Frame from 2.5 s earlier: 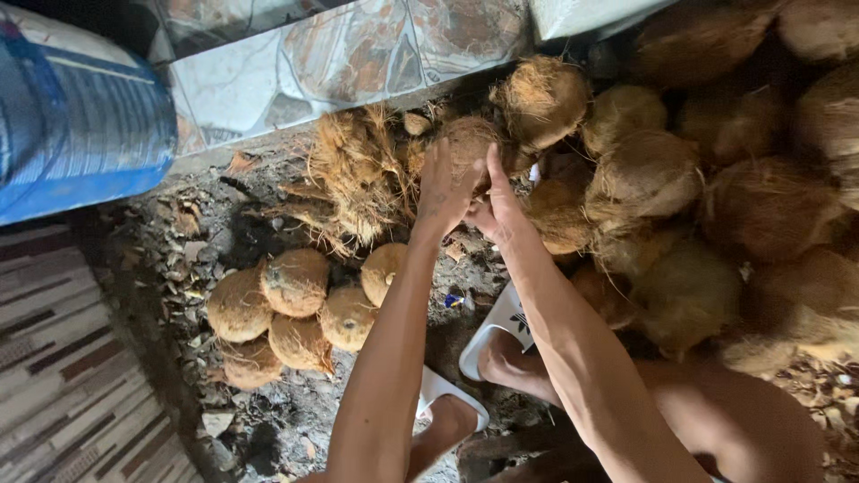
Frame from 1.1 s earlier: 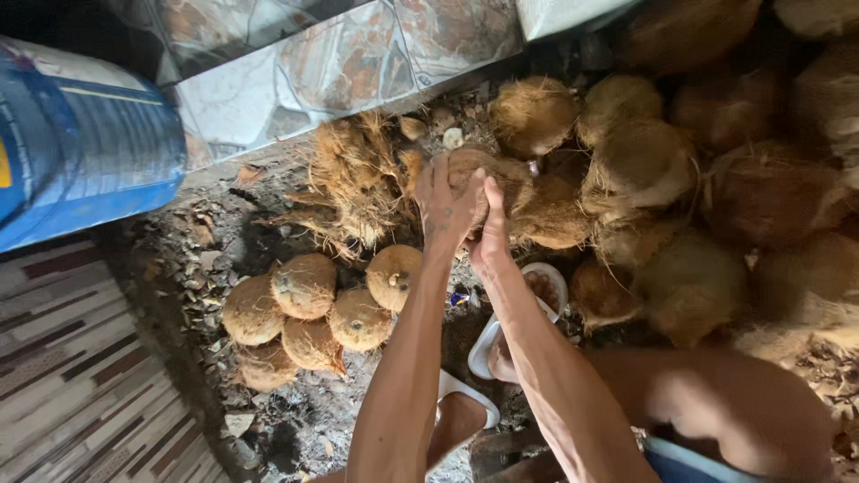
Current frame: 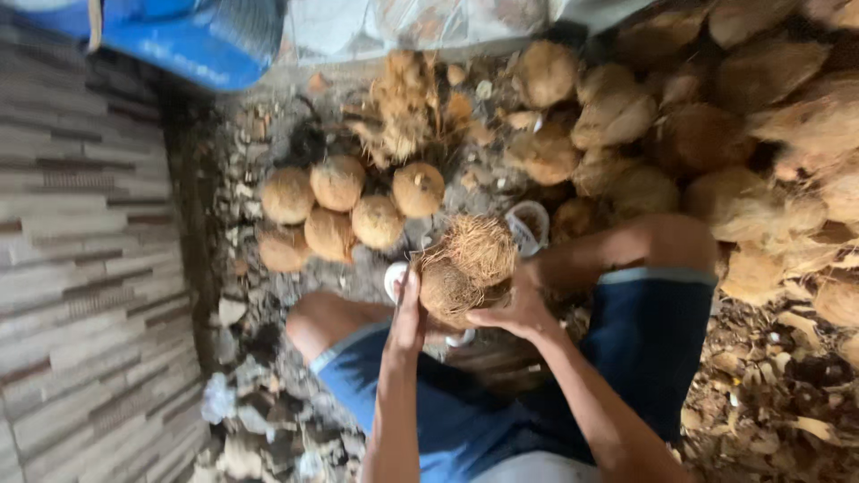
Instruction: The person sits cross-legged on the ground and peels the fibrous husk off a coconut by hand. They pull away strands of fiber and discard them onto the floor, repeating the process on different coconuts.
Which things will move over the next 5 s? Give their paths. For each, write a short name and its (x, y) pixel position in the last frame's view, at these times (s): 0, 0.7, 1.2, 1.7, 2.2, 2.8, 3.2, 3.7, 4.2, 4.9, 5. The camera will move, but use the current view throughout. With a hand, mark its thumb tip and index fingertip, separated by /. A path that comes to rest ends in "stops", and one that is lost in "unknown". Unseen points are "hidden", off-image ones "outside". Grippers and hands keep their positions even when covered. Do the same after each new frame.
brown fibrous coconut: (464, 274) (483, 329) (494, 369) (496, 370) (492, 354) (487, 355) (486, 353) (495, 350) (496, 366) (499, 355) (500, 354)
left hand: (422, 249)/(419, 256) (479, 349)/(430, 297) (446, 325)/(501, 324) (457, 326)/(491, 312) (457, 323)/(476, 309) (452, 330)/(478, 316) (450, 328)/(473, 312) (455, 333)/(480, 314) (446, 334)/(486, 315) (455, 333)/(479, 314) (458, 334)/(483, 314)
right hand: (466, 317)/(487, 254) (492, 345)/(508, 279) (505, 429)/(500, 339) (526, 436)/(506, 335) (528, 409)/(517, 385) (523, 373)/(514, 373) (508, 394)/(504, 383) (540, 364)/(525, 368) (524, 394)/(513, 397) (536, 366)/(520, 372) (547, 355)/(529, 366)

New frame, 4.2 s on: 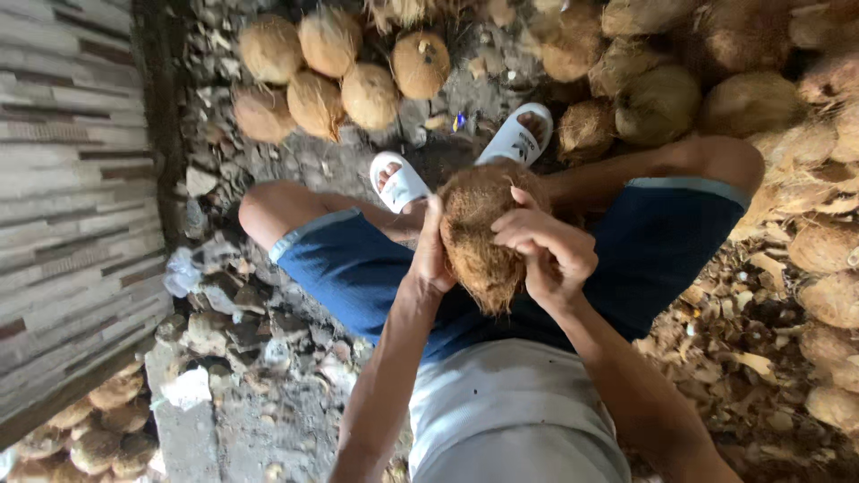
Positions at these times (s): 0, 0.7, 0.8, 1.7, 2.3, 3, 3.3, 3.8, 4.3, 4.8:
brown fibrous coconut: (487, 228) (491, 219) (491, 222) (508, 225) (494, 222) (495, 214) (486, 214) (484, 220) (492, 216) (488, 225)
left hand: (437, 194)/(479, 195) (446, 197)/(471, 197) (449, 199)/(475, 198) (463, 199)/(489, 197) (445, 195)/(469, 192) (442, 192)/(468, 184) (425, 191)/(452, 180) (431, 192)/(454, 185) (439, 188)/(469, 185) (437, 193)/(466, 186)
right hand: (518, 237)/(504, 244) (536, 210)/(515, 221) (548, 206)/(524, 222) (566, 212)/(539, 228) (537, 231)/(521, 219) (568, 194)/(538, 220) (548, 235)/(525, 210) (549, 209)/(518, 234) (572, 199)/(533, 219) (540, 232)/(519, 233)

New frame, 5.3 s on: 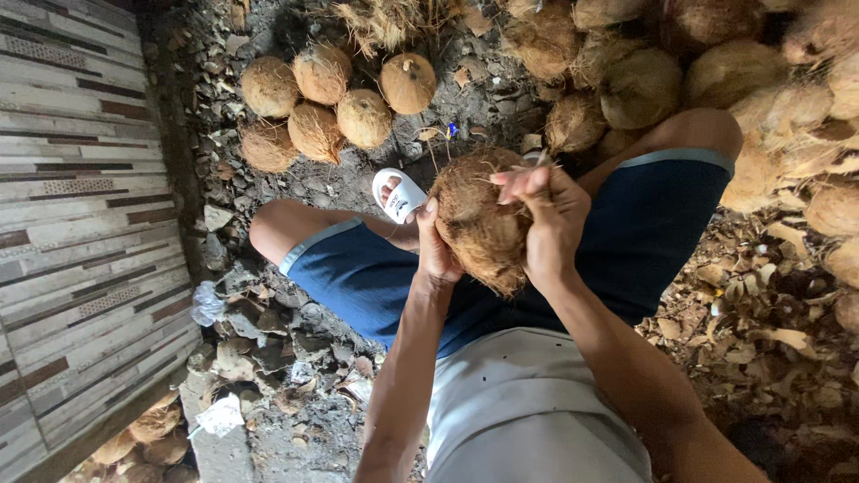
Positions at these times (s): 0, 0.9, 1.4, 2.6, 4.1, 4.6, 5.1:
left hand: (435, 194)/(464, 189) (440, 198)/(468, 196) (433, 198)/(470, 195) (429, 194)/(468, 188) (443, 193)/(439, 179) stops
right hand: (541, 176)/(519, 207) (544, 164)/(547, 223) (528, 187)/(552, 231) (548, 186)/(515, 223) (523, 186)/(502, 202) (496, 194)/(485, 185) (489, 166)/(490, 184)

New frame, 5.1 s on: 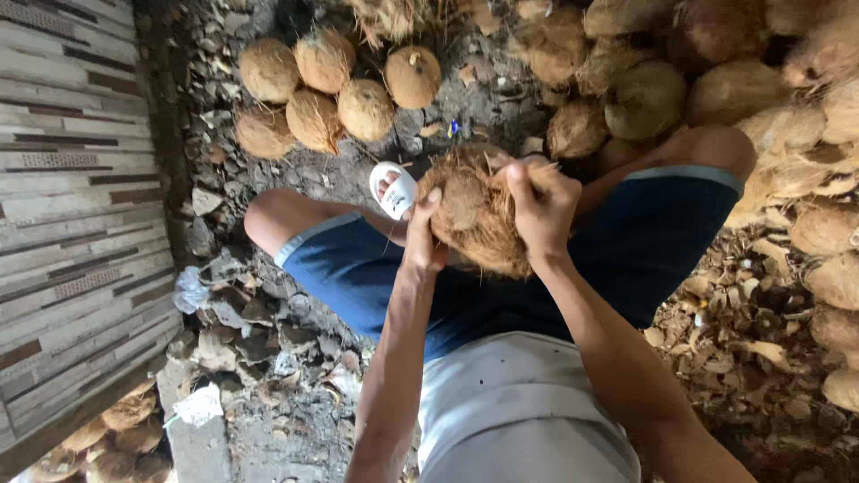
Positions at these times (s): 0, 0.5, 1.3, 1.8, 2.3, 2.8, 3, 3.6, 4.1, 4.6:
brown fibrous coconut: (476, 209) (476, 208) (476, 216) (483, 221) (482, 230) (484, 233) (486, 235) (482, 228) (481, 236) (486, 234)
strip of coconut husk fiber: (534, 172) (537, 169) (522, 190) (529, 167) (527, 199) (549, 158) (540, 154) (559, 133) (518, 119) (510, 113)
left hand: (443, 181)/(437, 183) (441, 188)/(431, 187) (433, 195)/(446, 188) (438, 196)/(457, 192) (446, 203)/(460, 192) (443, 205)/(467, 202) (447, 205)/(468, 202) (439, 201)/(459, 200) (436, 198)/(459, 198) (452, 198)/(471, 193)
right hand: (500, 172)/(499, 190) (521, 171)/(508, 188) (543, 136)/(525, 185) (530, 169)/(497, 173) (567, 113)/(548, 170) (524, 176)/(507, 141) (541, 145)/(510, 168) (571, 117)/(541, 124) (512, 151)/(485, 164) (516, 113)/(496, 136)

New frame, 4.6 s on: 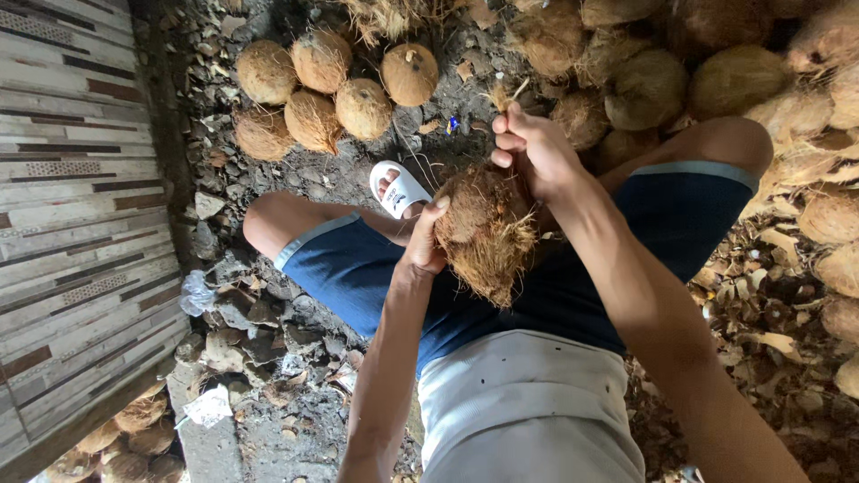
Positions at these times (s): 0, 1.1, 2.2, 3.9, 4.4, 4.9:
brown fibrous coconut: (485, 228) (469, 226) (461, 225) (461, 220) (471, 223) (478, 226)
strip of coconut husk fiber: (506, 105) (528, 94) (539, 109) (464, 75) outside outside
left hand: (450, 193)/(470, 187) (422, 194)/(443, 190) (420, 198)/(444, 185) (423, 212)/(446, 208) unknown
right hand: (512, 105)/(493, 128) (551, 107)/(526, 133) (554, 121)/(538, 147) (472, 82)/(465, 64) outside outside

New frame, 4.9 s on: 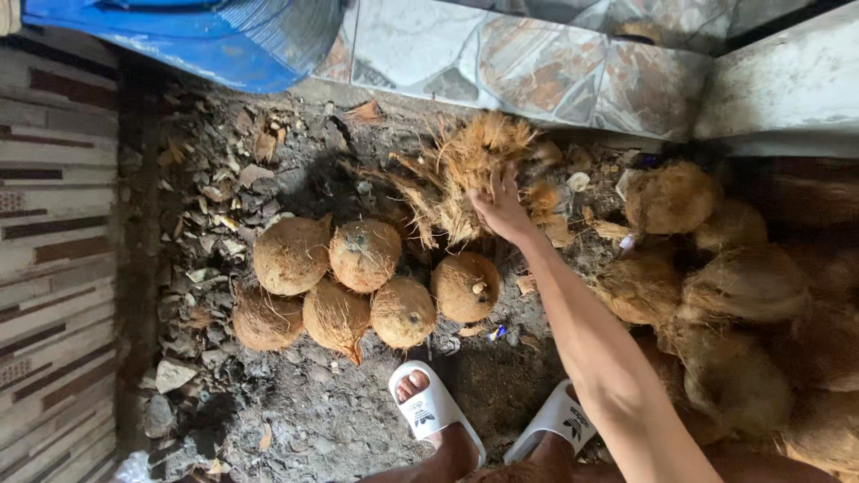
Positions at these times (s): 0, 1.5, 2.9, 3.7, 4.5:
brown fibrous coconut: (517, 476) outside outside outside outside
left hand: (473, 462)/(479, 458) outside outside outside outside
right hand: (469, 195)/(496, 165) outside outside outside outside

